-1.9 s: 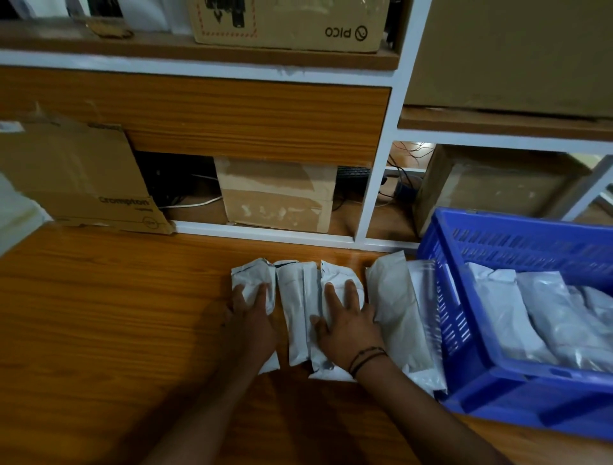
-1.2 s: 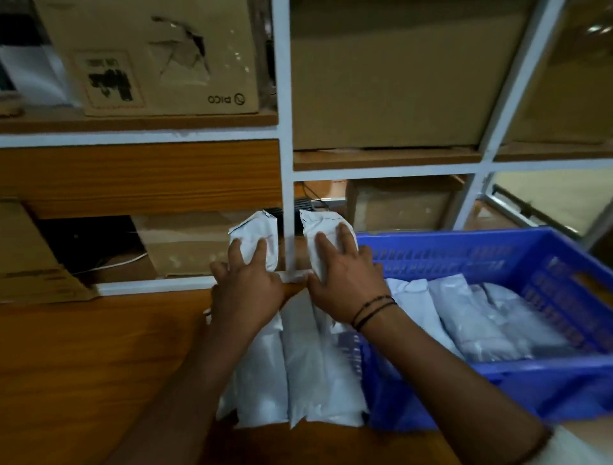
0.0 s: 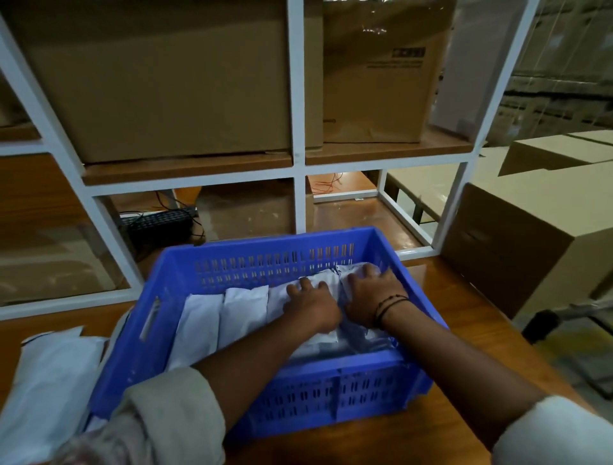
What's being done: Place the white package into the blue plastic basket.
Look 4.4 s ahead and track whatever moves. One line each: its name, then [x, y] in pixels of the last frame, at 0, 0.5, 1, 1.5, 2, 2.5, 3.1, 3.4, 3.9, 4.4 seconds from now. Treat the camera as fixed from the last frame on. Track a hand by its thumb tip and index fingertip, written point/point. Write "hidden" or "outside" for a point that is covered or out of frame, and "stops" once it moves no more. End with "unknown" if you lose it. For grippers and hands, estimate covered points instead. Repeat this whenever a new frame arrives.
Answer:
small crumpled white package: [308, 309] [302, 313] [292, 324] [287, 325] [287, 323] [287, 325] [284, 325] stops
glossy white package: [362, 307] [361, 315] [369, 316] [369, 319] [364, 321] [365, 317] [363, 314] [357, 315] stops
left hand: [329, 310]/[321, 284] [307, 302]/[296, 281] [334, 295]/[316, 276] [317, 353]/[321, 292] [340, 358]/[331, 295] [292, 362]/[299, 295] [302, 358]/[287, 294] [299, 310]/[279, 266] [190, 290]/[178, 262] [22, 349]/[16, 334]
right hand: [341, 296]/[352, 279] [354, 325]/[355, 303] [363, 292]/[359, 281] [361, 297]/[357, 293] [352, 332]/[337, 292] [353, 347]/[338, 298] [349, 339]/[338, 290] [332, 323]/[326, 274] [250, 286]/[260, 241] [54, 334]/[85, 286]

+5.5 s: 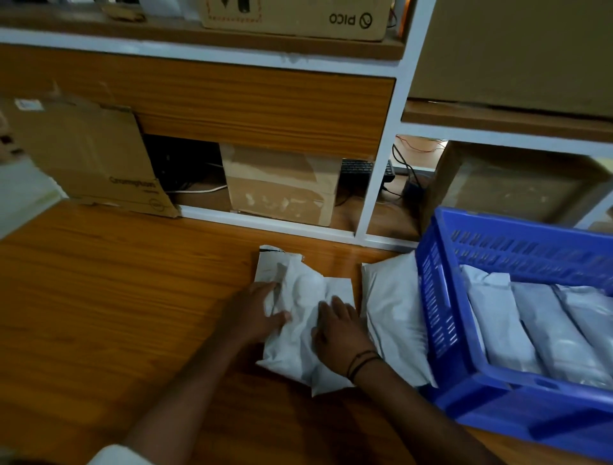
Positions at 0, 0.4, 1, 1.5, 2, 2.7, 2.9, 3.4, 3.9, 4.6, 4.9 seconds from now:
white package with dark-edged flap: [271, 288] [258, 298] [250, 308] [232, 289] [292, 224] [524, 273] [527, 296] [488, 298] [483, 308] [467, 302] [471, 302]
wide white package: [299, 321] [289, 327] [314, 317] [318, 306] [377, 234] [583, 284] [569, 306] [559, 313] [537, 304] [502, 308] [508, 309]
left hand: [292, 312]/[276, 282] [260, 305]/[261, 294] [277, 330]/[246, 287] [252, 299]/[241, 265] [311, 242]/[300, 203] [542, 283]/[527, 241] [543, 305]/[527, 263] [516, 328]/[471, 294] [481, 318]/[482, 269] [461, 330]/[461, 274] [485, 335]/[472, 269]
right hand: [313, 328]/[322, 299] [291, 318]/[308, 287] [273, 336]/[291, 298] [294, 319]/[296, 281] [362, 260]/[365, 208] [582, 298]/[569, 257] [576, 321]/[553, 283] [566, 321]/[542, 294] [542, 311]/[524, 280] [523, 368]/[486, 283] [525, 364]/[488, 283]

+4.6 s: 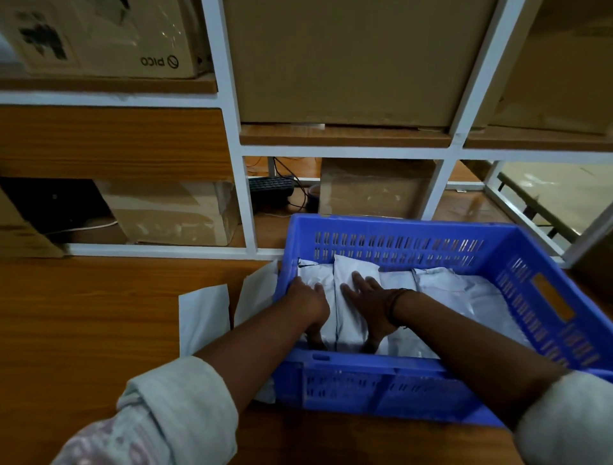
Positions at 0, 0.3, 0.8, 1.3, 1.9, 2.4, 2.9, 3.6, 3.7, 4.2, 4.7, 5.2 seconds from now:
flat white package: [204, 321] [204, 321] [204, 321] [204, 321] [190, 354] [174, 338] [133, 345] [138, 348] [138, 346] [119, 300] [212, 234] [346, 247]
large white package: [255, 292] [255, 292] [255, 292] [255, 292] [255, 292] [237, 326] [209, 312] [211, 312] [207, 310] [202, 273] [273, 229] [437, 249]
left hand: [314, 328]/[319, 275] [334, 328]/[327, 269] [321, 292]/[324, 265] [326, 270]/[330, 252] [223, 296]/[216, 287] [198, 343]/[183, 307] [167, 345]/[137, 314] [159, 349]/[147, 315] [155, 348]/[148, 315] [135, 303]/[129, 269] [223, 234]/[223, 200] [353, 250]/[352, 218]
right hand: [364, 354]/[342, 280] [362, 349]/[343, 280] [354, 341]/[343, 281] [339, 318]/[345, 263] [246, 263]/[260, 232] [205, 332]/[237, 295] [190, 331]/[210, 285] [198, 314]/[212, 281] [193, 313]/[205, 278] [189, 281]/[203, 247] [261, 232]/[275, 198] [422, 249]/[431, 231]

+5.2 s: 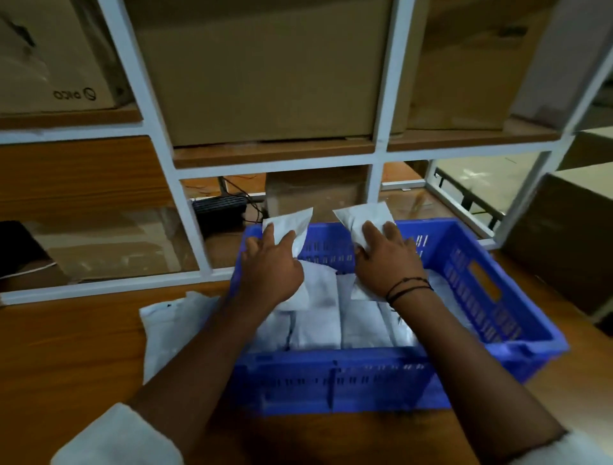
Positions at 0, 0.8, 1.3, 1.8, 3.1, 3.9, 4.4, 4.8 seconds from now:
flat white package: [287, 257] [369, 304] [363, 308] stops
large white package: [371, 247] [416, 303] [411, 306] [409, 306] [404, 300] stops
white package with black markings: [160, 336] [160, 336] [160, 336] [160, 336] [160, 336] [160, 336] [149, 360] [127, 382]
narrow white package: [193, 316] [193, 316] [193, 316] [193, 316] [193, 316] [193, 316] [182, 350] [183, 358]
left hand: [294, 258]/[291, 228] [385, 336]/[374, 274] [375, 342]/[366, 281] [369, 349]/[368, 283] [375, 318]/[355, 256] [166, 305]/[160, 294] [152, 363]/[152, 332] [147, 373]/[119, 345]
right hand: [356, 249]/[365, 231] [421, 315]/[405, 269] [422, 334]/[391, 277] [415, 338]/[389, 278] [383, 296]/[378, 253] [183, 293]/[196, 255] [151, 346]/[180, 309] [154, 345]/[178, 322]

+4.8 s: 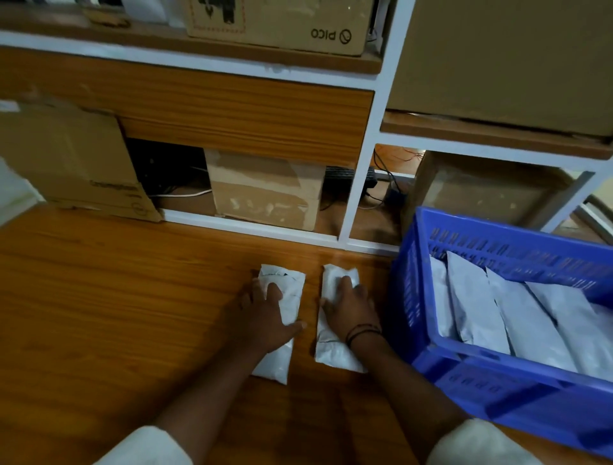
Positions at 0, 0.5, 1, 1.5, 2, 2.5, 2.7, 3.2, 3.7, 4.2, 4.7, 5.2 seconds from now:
white package with black markings: [278, 322] [274, 324] [265, 324] [253, 323] [257, 291] [344, 237] [408, 248] [464, 282] [442, 293] [435, 291] [422, 294] [422, 293]
narrow white package: [340, 318] [326, 301] [328, 314] [306, 321] [325, 285] [434, 225] [512, 243] outside outside outside outside outside
left hand: [305, 322]/[275, 287] [293, 314]/[272, 283] [282, 314]/[260, 280] [270, 310]/[251, 278] [272, 275]/[256, 244] [370, 213]/[346, 180] [446, 225]/[422, 192] [505, 274]/[494, 244] [485, 286]/[473, 256] [475, 283]/[467, 251] [465, 297]/[453, 266] [477, 303]/[460, 267]
right hand: [320, 299]/[337, 283] [306, 291]/[345, 249] [302, 295]/[343, 252] [291, 312]/[299, 280] [308, 284]/[320, 239] [412, 214]/[426, 173] [490, 237]/[501, 198] outside outside outside outside/[609, 322] outside

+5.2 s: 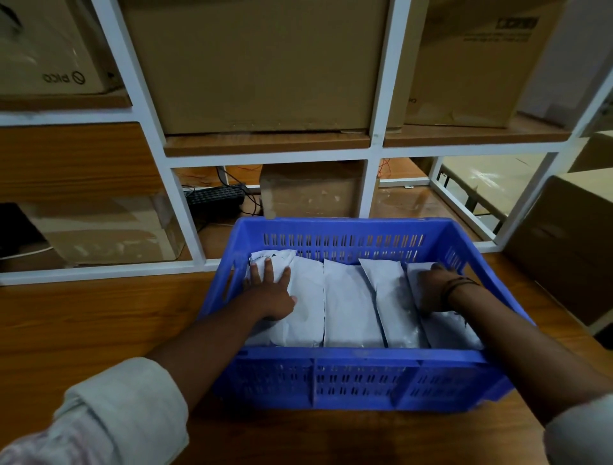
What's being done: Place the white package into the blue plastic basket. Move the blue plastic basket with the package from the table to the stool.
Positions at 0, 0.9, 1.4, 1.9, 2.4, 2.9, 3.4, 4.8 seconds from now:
blue plastic basket: [356, 314] [356, 314] [356, 314] [356, 314] [356, 314] [356, 314] [356, 314] outside
narrow white package: [439, 307] [439, 307] [440, 306] [445, 308] [440, 322] stops
left hand: [296, 297]/[286, 266] [293, 300]/[289, 270] [301, 297]/[288, 267] [305, 291]/[287, 267] [298, 282]/[280, 253] [229, 299]/[218, 278] [208, 308]/[196, 290] outside
right hand: [419, 309]/[423, 290] [412, 308]/[424, 296] [415, 299]/[425, 294] [421, 300]/[426, 293] [412, 277]/[415, 267] [465, 313]/[494, 290] [491, 351]/[508, 362] unknown

